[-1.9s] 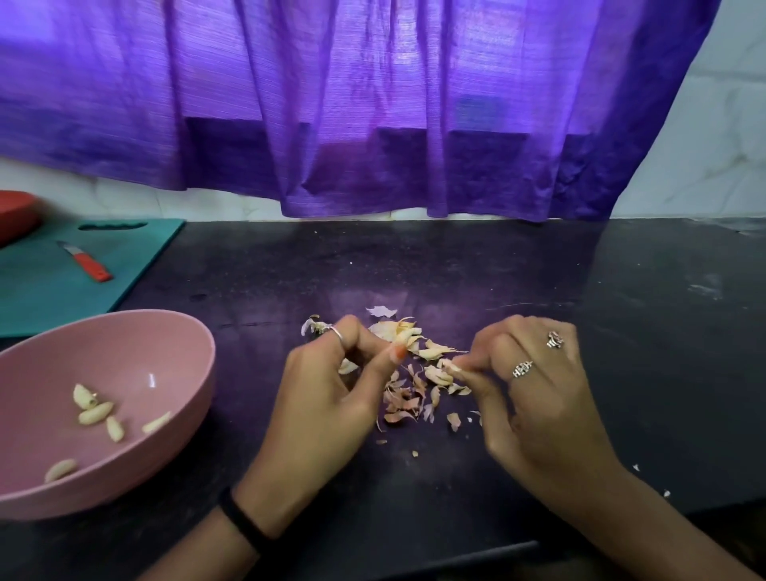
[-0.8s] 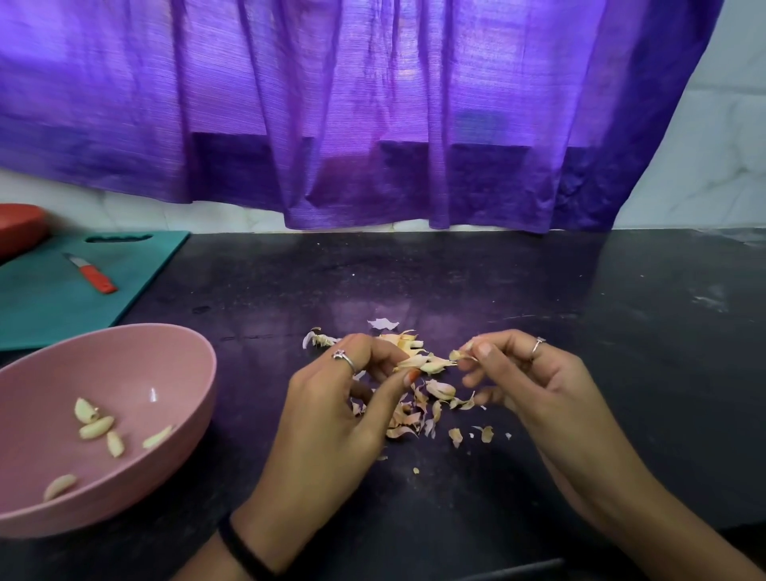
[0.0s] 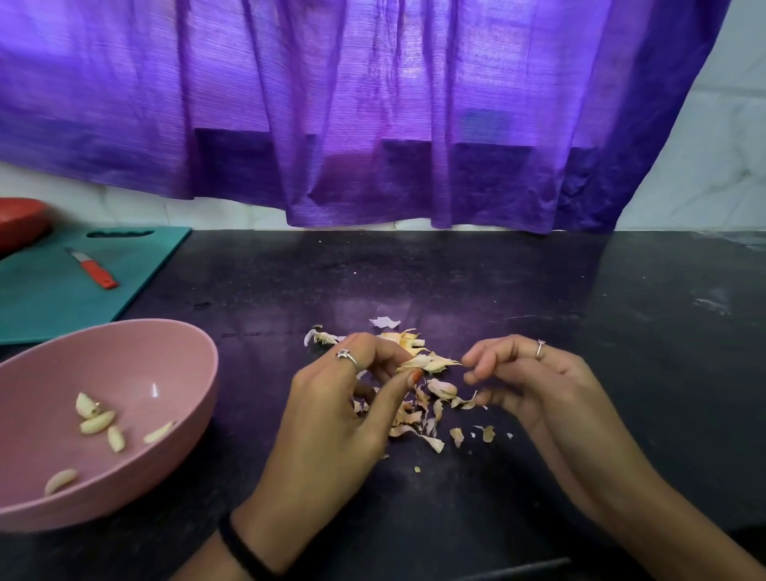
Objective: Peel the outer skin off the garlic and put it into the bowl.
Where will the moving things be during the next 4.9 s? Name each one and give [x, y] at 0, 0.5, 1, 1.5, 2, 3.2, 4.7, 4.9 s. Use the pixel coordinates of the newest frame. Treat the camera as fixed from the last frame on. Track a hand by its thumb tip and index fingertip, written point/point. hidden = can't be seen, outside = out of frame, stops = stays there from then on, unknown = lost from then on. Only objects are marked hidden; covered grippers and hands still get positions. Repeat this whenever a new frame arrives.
slender pale garlic clove: [414, 363] [414, 365] [415, 368] [422, 374] [428, 384] [437, 376] [434, 381] [433, 387]
left hand: [414, 371]/[416, 364] [414, 372]/[414, 367] [415, 376]/[415, 365] [418, 384]/[421, 365] [419, 386]/[424, 374] [425, 387]/[431, 385] [413, 383]/[438, 384] [414, 387]/[438, 391]
right hand: [493, 371]/[474, 388] [496, 356]/[485, 377] [480, 358]/[469, 372] [452, 380]/[427, 365] [442, 396]/[420, 381] [457, 378]/[443, 400] [442, 389]/[436, 391] [438, 394]/[435, 399]

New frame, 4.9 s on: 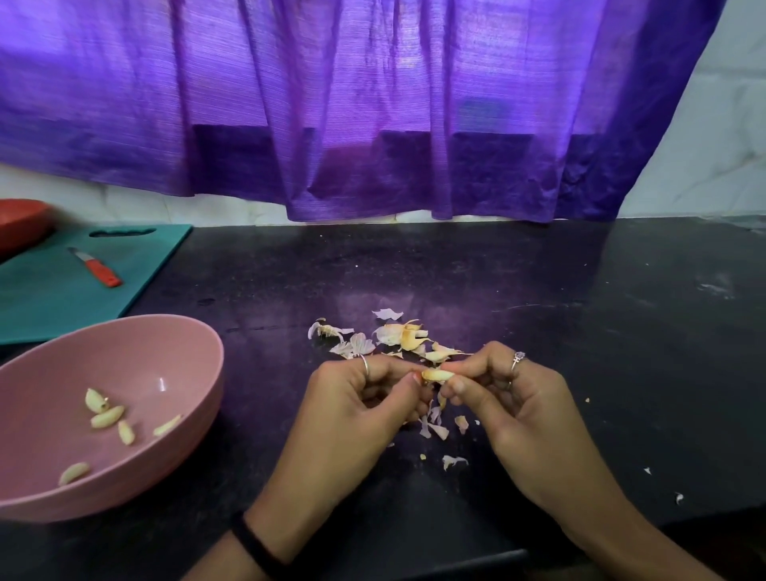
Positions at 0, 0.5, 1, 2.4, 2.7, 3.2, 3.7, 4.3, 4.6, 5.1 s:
slender pale garlic clove: [437, 375] [437, 376] [433, 376] [437, 374] [448, 364] [436, 369] [320, 342] [240, 374] [203, 389] [145, 411]
left hand: [418, 376]/[442, 379] [419, 378]/[445, 378] [414, 375]/[436, 377] [390, 347]/[405, 359] [396, 378]/[416, 359] [439, 381]/[440, 372] [310, 361]/[318, 345] [179, 326]/[203, 311] [333, 333]/[344, 326] [375, 335]/[382, 331]
right hand: [442, 382]/[439, 387] [445, 380]/[441, 389] [446, 378]/[439, 389] [449, 386]/[439, 387] [458, 379]/[451, 372] [444, 388]/[439, 373] [437, 400]/[432, 384] [477, 357]/[464, 349] [474, 330]/[494, 353] [466, 332]/[465, 339]

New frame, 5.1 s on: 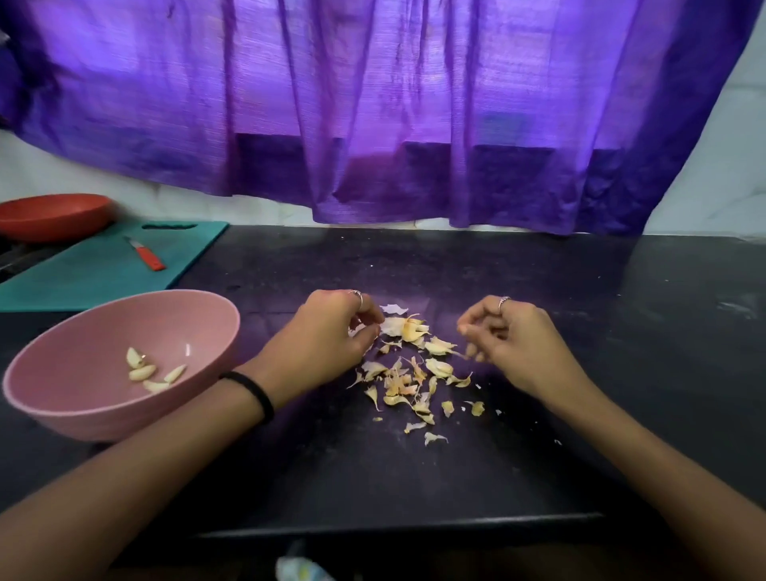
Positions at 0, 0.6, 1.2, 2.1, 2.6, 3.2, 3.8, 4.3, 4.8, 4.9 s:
garlic clove with yellowish skin: [413, 329] [397, 324] [407, 320] [405, 313] [405, 319] [397, 313] [390, 300] [403, 315] [413, 323] [413, 324]
left hand: [376, 323]/[383, 321] [381, 322]/[394, 312] [409, 314]/[410, 307] [411, 326]/[409, 310] [404, 309]/[409, 309] [396, 311]/[406, 301] [389, 305]/[400, 281] [401, 321]/[402, 302] [415, 320]/[415, 313] [417, 324]/[417, 317]
right hand: [462, 327]/[460, 333] [399, 333]/[391, 322] [409, 320]/[405, 301] [411, 322]/[408, 310] [413, 324]/[406, 319] [407, 337]/[401, 336] [432, 314]/[408, 312] [425, 297]/[412, 303] [415, 316]/[413, 309] [412, 320]/[407, 311]

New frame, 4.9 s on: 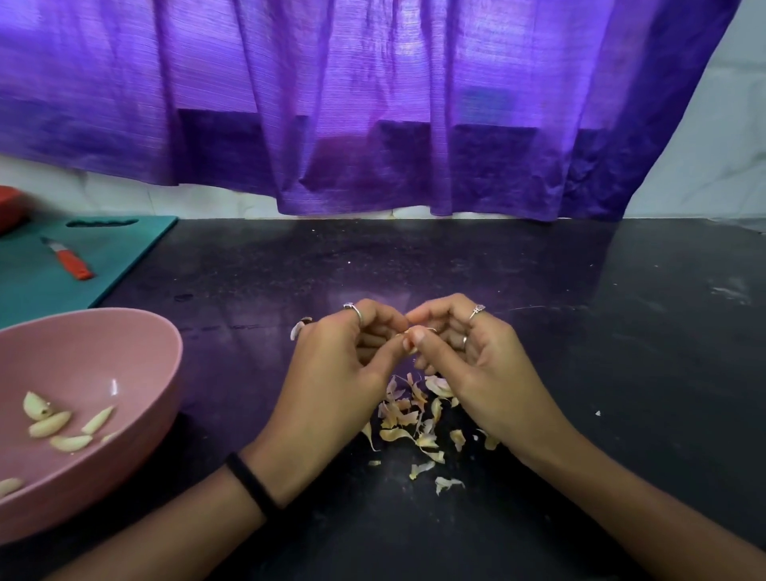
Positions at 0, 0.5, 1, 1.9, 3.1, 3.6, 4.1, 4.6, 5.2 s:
garlic clove with yellowish skin: [410, 338] [411, 338] [410, 325] [420, 325] [432, 319] [420, 336] [411, 336] [423, 329] [492, 350]
left hand: [416, 338]/[416, 329] [416, 343]/[412, 333] [427, 338]/[422, 327] [427, 330]/[433, 325] [399, 343]/[416, 332] [418, 325]/[427, 339] [402, 326]/[419, 341] [393, 342]/[412, 331] [398, 331]/[410, 330]
right hand: [410, 333]/[403, 324] [412, 333]/[405, 329] [426, 321]/[419, 330] [430, 313]/[425, 332] [447, 307]/[429, 319] [426, 324]/[416, 337] [428, 317]/[417, 328] [435, 324]/[421, 322] [500, 347]/[494, 343]

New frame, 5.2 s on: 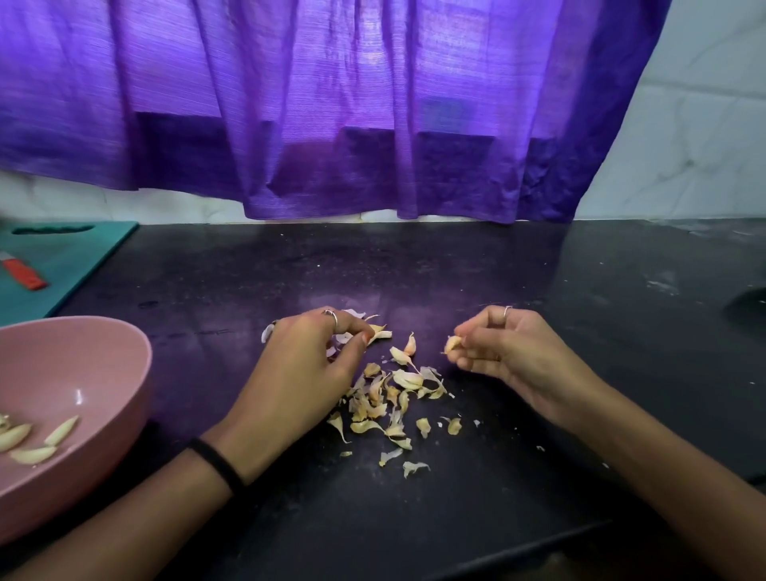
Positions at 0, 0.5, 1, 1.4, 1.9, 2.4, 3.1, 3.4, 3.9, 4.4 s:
garlic clove with yellowish skin: [454, 344] [444, 363] [445, 312] [448, 377] [414, 347] [397, 334] [388, 339] [389, 344] [393, 347] [401, 354]
left hand: [366, 329]/[377, 328] [362, 328]/[371, 327] [361, 329]/[370, 325] [363, 334]/[374, 330] [395, 343]/[406, 339] [390, 342]/[399, 347] [376, 333]/[387, 351] [378, 336]/[385, 352] [386, 344]/[394, 348] [395, 354]/[404, 344]
right hand: [462, 341]/[455, 337] [442, 362]/[438, 357] [450, 315]/[449, 320] [460, 367]/[457, 372] [417, 346]/[410, 348] [402, 328]/[390, 334] [387, 346]/[388, 346] [392, 348]/[392, 351] [398, 345]/[393, 351] [403, 345]/[397, 359]

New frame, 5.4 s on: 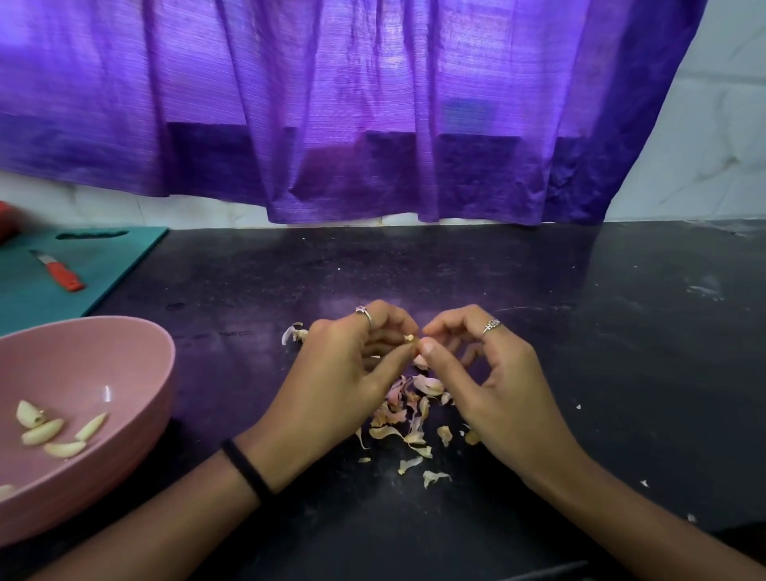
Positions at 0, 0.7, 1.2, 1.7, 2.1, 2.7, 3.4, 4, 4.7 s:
garlic clove with yellowish skin: [412, 340] [426, 343] [427, 339] [426, 330] [432, 335] [435, 340] [435, 338] [435, 338] [427, 356]
left hand: [416, 351]/[421, 338] [431, 350]/[428, 343] [425, 349]/[432, 352] [421, 341]/[425, 334] [432, 352]/[434, 342] [442, 355]/[441, 355] [439, 353]/[442, 351] [436, 352]/[441, 355] [416, 368]/[426, 368]
right hand: [416, 345]/[418, 341] [432, 333]/[431, 348] [431, 333]/[430, 355] [437, 325]/[420, 344] [442, 333]/[425, 347] [439, 333]/[432, 348] [436, 331]/[435, 348] [440, 334]/[437, 349] [435, 349]/[435, 360]

